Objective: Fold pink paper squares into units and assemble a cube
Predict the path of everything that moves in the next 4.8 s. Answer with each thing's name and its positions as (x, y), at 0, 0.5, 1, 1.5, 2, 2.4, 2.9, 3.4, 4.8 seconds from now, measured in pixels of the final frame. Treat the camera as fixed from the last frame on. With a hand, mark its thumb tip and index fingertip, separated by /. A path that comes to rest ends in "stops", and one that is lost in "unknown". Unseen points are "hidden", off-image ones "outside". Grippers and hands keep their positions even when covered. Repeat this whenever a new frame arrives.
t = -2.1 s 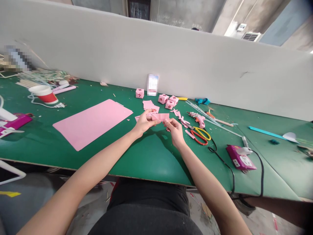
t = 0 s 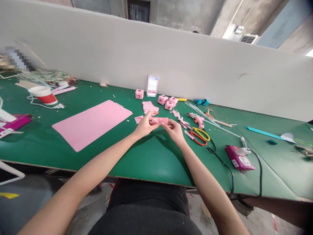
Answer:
small pink paper square: (160, 121) (163, 121) (164, 121) (166, 118) (160, 122) (162, 122) (159, 122) (161, 122) (156, 127)
left hand: (160, 125)/(157, 114) (158, 124)/(157, 115) (157, 122)/(154, 113) (154, 115)/(150, 111) (159, 118)/(154, 114) (161, 119)/(155, 112) (157, 122)/(154, 113) (158, 121)/(155, 113) (160, 122)/(157, 117)
right hand: (162, 123)/(162, 125) (160, 122)/(167, 129) (162, 122)/(167, 128) (167, 120)/(166, 122) (157, 126)/(157, 119) (159, 125)/(160, 119) (160, 123)/(162, 117) (163, 122)/(161, 122) (160, 125)/(159, 125)

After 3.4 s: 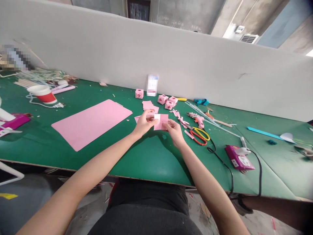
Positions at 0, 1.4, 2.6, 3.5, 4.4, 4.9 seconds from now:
small pink paper square: (161, 122) (156, 126) (159, 123) (159, 126) (156, 126) (154, 124)
left hand: (158, 121)/(154, 112) (160, 122)/(157, 116) (161, 124)/(157, 116) (160, 126)/(158, 118) (158, 125)/(156, 118) (157, 124)/(154, 116)
right hand: (162, 122)/(161, 121) (159, 125)/(159, 125) (163, 122)/(163, 123) (162, 121)/(164, 125) (158, 124)/(160, 130) (158, 124)/(158, 125)

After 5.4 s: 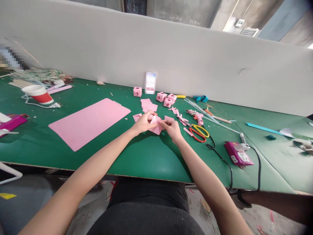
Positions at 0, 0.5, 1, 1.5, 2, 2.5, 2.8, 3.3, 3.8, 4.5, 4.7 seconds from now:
left hand: (158, 126)/(157, 116) (159, 127)/(158, 115) (159, 126)/(158, 117) (159, 124)/(156, 116) (158, 122)/(155, 115) (159, 121)/(153, 114) (157, 120)/(154, 114) (157, 121)/(155, 114) (158, 121)/(155, 115) (158, 123)/(157, 117) (157, 119)/(154, 114)
right hand: (158, 121)/(158, 124) (159, 121)/(160, 123) (161, 118)/(161, 123) (158, 121)/(159, 125) (157, 123)/(158, 126) (157, 124)/(158, 126) (160, 123)/(160, 125) (158, 123)/(159, 126) (160, 122)/(161, 126) (162, 120)/(163, 123) (162, 119)/(164, 118)

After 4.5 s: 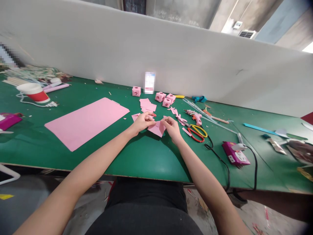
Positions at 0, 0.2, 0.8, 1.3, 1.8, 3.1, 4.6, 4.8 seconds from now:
small pink paper square: (157, 128) (156, 125) (155, 121) (155, 123) (155, 123) (155, 125) stops
left hand: (157, 123)/(155, 116) (156, 119)/(152, 114) (154, 118)/(151, 112) (156, 118)/(151, 112) (156, 119)/(151, 112) (158, 122)/(155, 114) stops

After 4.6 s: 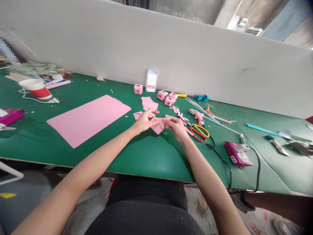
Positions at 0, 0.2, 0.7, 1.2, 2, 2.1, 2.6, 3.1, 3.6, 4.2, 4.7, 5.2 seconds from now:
left hand: (160, 122)/(159, 114) (160, 123)/(159, 114) (160, 119)/(157, 113) (160, 121)/(158, 114) (157, 122)/(155, 113) (157, 122)/(155, 113) (157, 120)/(155, 112) (159, 120)/(156, 113) (159, 120)/(155, 113) (157, 115)/(152, 109) (161, 118)/(158, 112) (160, 120)/(158, 112)
right hand: (163, 120)/(165, 122) (163, 119)/(167, 123) (161, 120)/(162, 123) (161, 120)/(162, 122) (158, 126)/(159, 123) (158, 126)/(160, 123) (159, 124)/(161, 119) (158, 124)/(159, 118) (161, 118)/(163, 120) (166, 115)/(164, 119) (160, 121)/(160, 123) (158, 122)/(159, 124)

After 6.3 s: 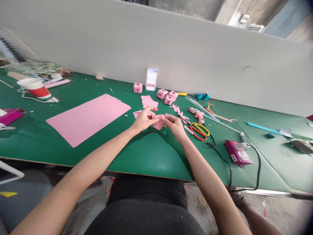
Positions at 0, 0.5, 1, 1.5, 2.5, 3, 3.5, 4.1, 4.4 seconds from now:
small pink paper square: (158, 122) (159, 122) (159, 123) (159, 123) (158, 128) stops
right hand: (161, 117)/(161, 119) (162, 117)/(163, 119) (163, 116)/(163, 120) (162, 117)/(161, 120) (159, 122)/(159, 126) stops

